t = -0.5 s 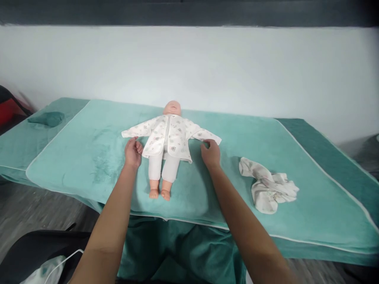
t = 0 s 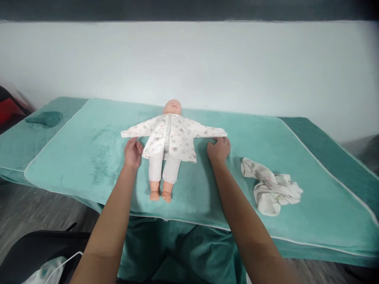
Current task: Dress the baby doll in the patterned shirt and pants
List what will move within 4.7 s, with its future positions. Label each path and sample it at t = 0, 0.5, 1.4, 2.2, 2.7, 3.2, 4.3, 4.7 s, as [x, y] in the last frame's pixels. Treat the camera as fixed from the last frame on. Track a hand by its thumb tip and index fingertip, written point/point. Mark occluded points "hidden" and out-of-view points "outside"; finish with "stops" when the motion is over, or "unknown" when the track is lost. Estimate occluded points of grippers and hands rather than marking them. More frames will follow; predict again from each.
baby doll: [167, 148] [167, 148] [167, 148] [167, 148] [167, 148] [167, 148] [176, 152] [171, 150]
left hand: [137, 138]/[137, 139] [133, 134]/[130, 134] [126, 133]/[122, 124] [124, 133]/[125, 129] [124, 137]/[120, 125] [127, 139]/[128, 131] [160, 159]/[158, 146] [155, 160]/[155, 149]
right hand: [212, 144]/[213, 140] [211, 142]/[212, 136] [211, 143]/[213, 135] [211, 143]/[213, 135] [211, 143]/[213, 135] [210, 146]/[214, 137] [196, 162]/[194, 163] [201, 161]/[198, 160]

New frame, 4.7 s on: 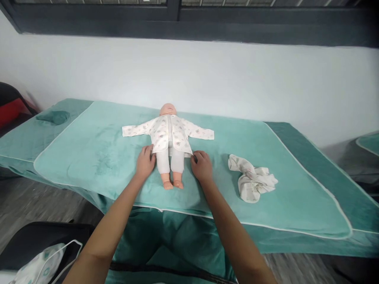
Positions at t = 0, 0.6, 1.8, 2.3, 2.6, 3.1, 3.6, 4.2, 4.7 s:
patterned baby pants: [253, 179] [253, 179] [152, 172] [145, 180] [138, 187] [160, 179] [164, 175] [163, 178] [163, 174]
left hand: [153, 154]/[154, 145] [148, 154]/[151, 148] [138, 169]/[141, 162] unknown
right hand: [194, 156]/[191, 155] [216, 167]/[214, 159] [162, 168]/[166, 156] [155, 184]/[153, 171] [147, 179]/[145, 157] [161, 148]/[168, 154] [178, 133]/[169, 144] [172, 141]/[164, 147] [172, 151]/[166, 154]

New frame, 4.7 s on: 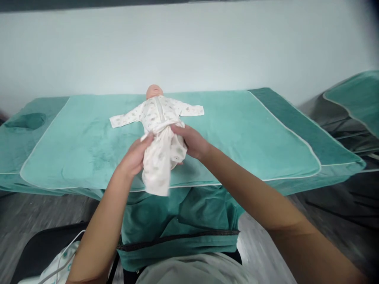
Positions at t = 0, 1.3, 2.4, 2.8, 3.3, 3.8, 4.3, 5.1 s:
baby doll: [159, 115] [168, 125] [159, 120] [159, 120] [159, 120] [159, 120] [159, 120] [159, 127]
patterned baby pants: [162, 155] [177, 164] [166, 153] [165, 149] [162, 154] [157, 154] [159, 155] [162, 164]
left hand: [155, 136]/[162, 136] [186, 155]/[185, 145] [167, 130]/[163, 128] [165, 119]/[167, 128] [166, 140]/[166, 137] [157, 131]/[158, 130] [157, 134]/[156, 131] [154, 162]/[152, 159]
right hand: [167, 128]/[161, 134] [189, 145]/[187, 146] [168, 135]/[171, 134] [172, 123]/[167, 123] [165, 135]/[162, 135] [160, 149]/[156, 145] [157, 145]/[155, 142] [156, 152]/[158, 149]

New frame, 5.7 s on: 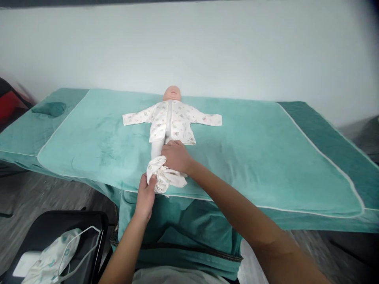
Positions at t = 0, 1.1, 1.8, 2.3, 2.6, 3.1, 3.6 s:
patterned baby pants: [165, 175] [163, 171] [160, 163] [159, 162] [159, 161] stops
left hand: [155, 174]/[156, 172] [148, 159]/[150, 161] [149, 141]/[150, 142] [151, 163]/[150, 170] [150, 150]/[149, 155] [150, 162]/[149, 158] [148, 155]/[148, 155]
right hand: [163, 161]/[165, 160] [165, 168]/[165, 162] [163, 158]/[164, 157] [163, 153]/[164, 153] stops

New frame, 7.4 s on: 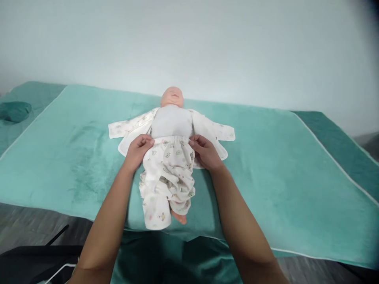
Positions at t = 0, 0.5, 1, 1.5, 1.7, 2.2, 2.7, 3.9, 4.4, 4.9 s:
baby doll: [171, 129] [174, 129] [173, 129] [173, 126] [173, 126] [173, 127] [176, 124] [174, 113] stops
patterned baby pants: [168, 175] [167, 174] [166, 172] [166, 171] [166, 171] [169, 172] [172, 172] [171, 176] [170, 168] [170, 169]
left hand: [153, 141]/[151, 142] [149, 143]/[147, 139] [155, 148]/[153, 143] [154, 152]/[150, 146] [155, 148]/[147, 147] [155, 139]/[149, 138] [158, 138]/[153, 133] [161, 143]/[158, 137] [158, 118]/[156, 118] [154, 134]/[156, 131]
right hand: [190, 142]/[191, 143] [187, 148]/[191, 147] [190, 141]/[191, 143] [193, 148]/[193, 144] [190, 146]/[194, 147] [191, 142]/[195, 135] [194, 142]/[198, 134] [191, 144]/[194, 140] [186, 121]/[192, 122] [189, 125]/[193, 132]

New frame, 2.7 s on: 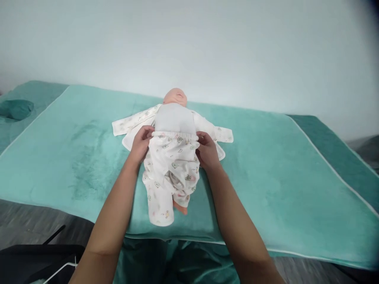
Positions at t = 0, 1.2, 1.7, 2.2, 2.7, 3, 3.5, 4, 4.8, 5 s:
baby doll: [175, 124] [174, 113] [174, 113] [174, 113] [173, 115] [173, 113] [175, 110] stops
patterned baby pants: [171, 171] [169, 175] [169, 167] [169, 167] [172, 166] [171, 166] [173, 163] stops
left hand: [158, 138]/[154, 132] [161, 143]/[159, 137] [159, 118]/[156, 118] [154, 133]/[156, 130] [159, 145]/[160, 141] [158, 142]/[159, 139] [160, 134]/[156, 135] [158, 136]/[152, 137] stops
right hand: [193, 142]/[197, 134] [190, 144]/[193, 140] [185, 122]/[191, 123] [189, 125]/[192, 132] [194, 138]/[191, 139] [192, 142]/[191, 138] [187, 137]/[193, 138] [192, 136]/[191, 137] [188, 140]/[189, 137] [186, 138]/[191, 136]

